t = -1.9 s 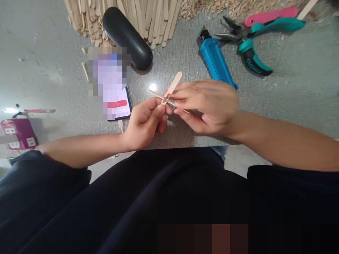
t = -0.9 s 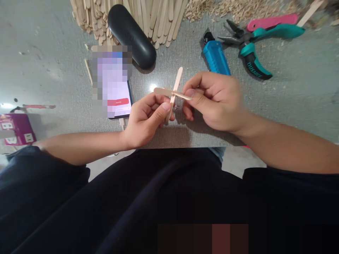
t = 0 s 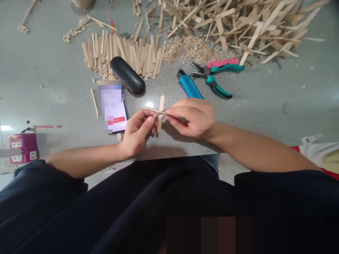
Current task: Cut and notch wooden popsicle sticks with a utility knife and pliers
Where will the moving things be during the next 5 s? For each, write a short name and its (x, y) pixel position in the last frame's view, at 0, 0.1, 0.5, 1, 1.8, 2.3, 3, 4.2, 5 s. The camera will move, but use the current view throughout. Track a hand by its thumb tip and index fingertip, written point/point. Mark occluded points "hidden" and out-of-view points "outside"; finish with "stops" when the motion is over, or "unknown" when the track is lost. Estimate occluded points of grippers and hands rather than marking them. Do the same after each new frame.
crossed pair of popsicle sticks: (162, 113) (165, 109) (202, 56) (205, 48) (210, 33) stops
blue utility knife: (189, 86) (189, 86) (189, 86) (189, 86) (189, 86) (192, 88) (272, 31) (250, 40) outside
teal-handled pliers: (211, 75) (211, 75) (211, 75) (211, 75) (211, 75) (211, 75) (211, 75) (211, 75) (252, 29)
single wooden popsicle stick: hidden hidden hidden hidden hidden hidden hidden (180, 65) (203, 106)
left hand: (159, 115)/(156, 120) (157, 115)/(157, 119) (159, 118)/(158, 121) (160, 119)/(157, 121) (171, 159)/(170, 160) (142, 104)/(140, 105) (154, 45)/(140, 45) (168, 69)/(170, 68) (189, 103)/(192, 106)
right hand: (164, 119)/(162, 117) (168, 112)/(165, 112) (203, 47)/(204, 55) unknown

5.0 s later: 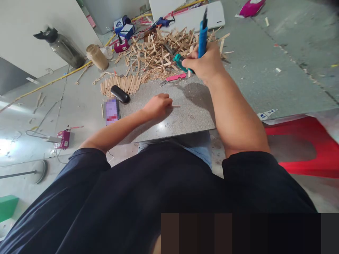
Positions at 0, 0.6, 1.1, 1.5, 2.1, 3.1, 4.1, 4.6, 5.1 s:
blue utility knife: (203, 37) (239, 20) (239, 19) (229, 22) (198, 97) (169, 79) (197, 44) (196, 41) (190, 52)
teal-handled pliers: (179, 60) (205, 31) (208, 31) (199, 39) (191, 90) (188, 88) stops
pink folding knife: (174, 78) (174, 78) (174, 78) (174, 78) (174, 78) hidden (189, 49) (187, 49) (182, 59)
single wooden popsicle stick: (174, 107) (187, 111) (200, 116) (167, 85) (148, 119) (148, 125) (165, 81) (165, 88) (157, 87)
left hand: (163, 105)/(168, 108) (186, 110)/(187, 114) (190, 112)/(190, 115) (160, 87)/(163, 90) (141, 120)/(145, 120) (141, 126)/(145, 127) (156, 83)/(161, 85) (156, 87)/(159, 90) (148, 79)/(151, 82)
right hand: (177, 65)/(187, 62) (206, 25)/(210, 22) (200, 38)/(221, 36) (191, 48)/(212, 46) (196, 101)/(197, 102) (169, 85)/(173, 82) (183, 52)/(188, 53) (181, 54)/(190, 54) (178, 64)/(181, 60)

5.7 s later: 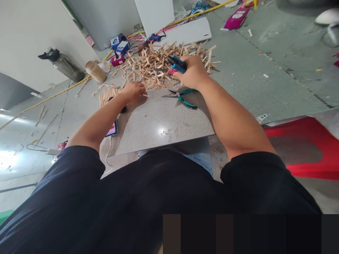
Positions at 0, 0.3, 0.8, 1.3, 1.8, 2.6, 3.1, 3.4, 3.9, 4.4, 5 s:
blue utility knife: (177, 65) (176, 66) (173, 68) (174, 67) (174, 69) (174, 68) (173, 69) (173, 70) (168, 77) (168, 81) (154, 98)
pink folding knife: (171, 72) (170, 72) (168, 74) (169, 74) (169, 75) (170, 75) (169, 76) (170, 76) (168, 84) (168, 88) (173, 89)
single wooden popsicle stick: (145, 95) (145, 91) (142, 97) (143, 92) (148, 88) hidden hidden hidden (143, 88) (151, 130) (155, 130)
left hand: (142, 94)/(143, 96) (142, 89)/(144, 92) (136, 94)/(138, 96) (142, 88)/(142, 89) (146, 86)/(147, 87) (148, 82)/(146, 83) (150, 89)/(150, 91) (151, 85)/(150, 87) (138, 87)/(140, 90) (146, 129)/(147, 131) (151, 158)/(153, 134)
right hand: (167, 76)/(176, 73) (168, 77)/(175, 74) (165, 77)/(174, 75) (164, 77)/(174, 75) (165, 79)/(175, 77) (163, 79)/(177, 76) (162, 79)/(177, 76) (166, 79)/(174, 77) (169, 84)/(171, 79) (170, 87)/(170, 84) (146, 98)/(159, 104)

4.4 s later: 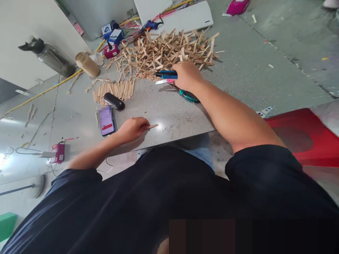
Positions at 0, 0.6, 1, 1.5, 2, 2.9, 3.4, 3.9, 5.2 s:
blue utility knife: (167, 74) (154, 93) (153, 101) (154, 100) (156, 107) (158, 106) (159, 105) (159, 109) (165, 112)
left hand: (146, 127)/(147, 128) (153, 156)/(154, 132) (153, 153)/(159, 131) (153, 155)/(158, 128) (154, 154)/(159, 129) (154, 150)/(156, 123) (153, 147)/(154, 123) stops
right hand: (169, 81)/(170, 77) (145, 93)/(159, 99) (143, 110)/(156, 107) (149, 109)/(148, 98) (144, 115)/(150, 107) unknown

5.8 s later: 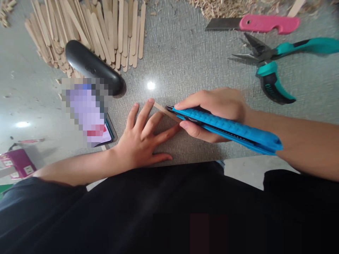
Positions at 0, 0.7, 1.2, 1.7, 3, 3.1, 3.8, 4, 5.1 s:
blue utility knife: (227, 129) (225, 129) (206, 146) (205, 147) (208, 142) (207, 142) (211, 143) (209, 146) (205, 148)
left hand: (168, 155)/(180, 125) (168, 156)/(179, 126) (170, 158)/(175, 128) (170, 161)/(175, 130) (173, 161)/(177, 130) (172, 161)/(177, 130) (174, 160)/(179, 128) (174, 161)/(177, 128) (175, 160)/(174, 132)
right hand: (178, 123)/(171, 113) (180, 121)/(173, 114) (178, 127)/(170, 123) (181, 135)/(171, 127) (180, 128)/(174, 122) (181, 127)/(174, 122) (181, 126)/(172, 124) (179, 130)/(171, 126) (181, 133)/(174, 127)

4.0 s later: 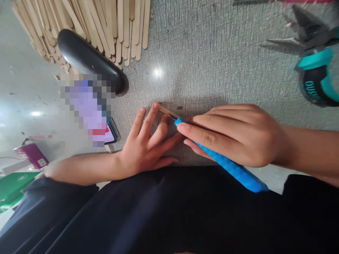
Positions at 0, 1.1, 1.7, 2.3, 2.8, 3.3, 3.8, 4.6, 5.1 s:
blue utility knife: (220, 159) (215, 160) (214, 164) (217, 165) (218, 167) (220, 168) (224, 170) (229, 170) (236, 155)
left hand: (179, 162)/(185, 130) (180, 162)/(181, 133) (183, 159)/(170, 135) (184, 156)/(171, 135) (182, 156)/(173, 134) (179, 157)/(175, 135) (180, 156)/(175, 135) (178, 159)/(182, 133) (184, 164)/(172, 141)
right hand: (186, 136)/(178, 131) (188, 139)/(181, 133) (190, 142)/(177, 134) (190, 142)/(179, 133) (192, 144)/(178, 135) (194, 146)/(181, 135) (193, 146)/(180, 135) (191, 145)/(183, 133) (189, 135)/(184, 131)

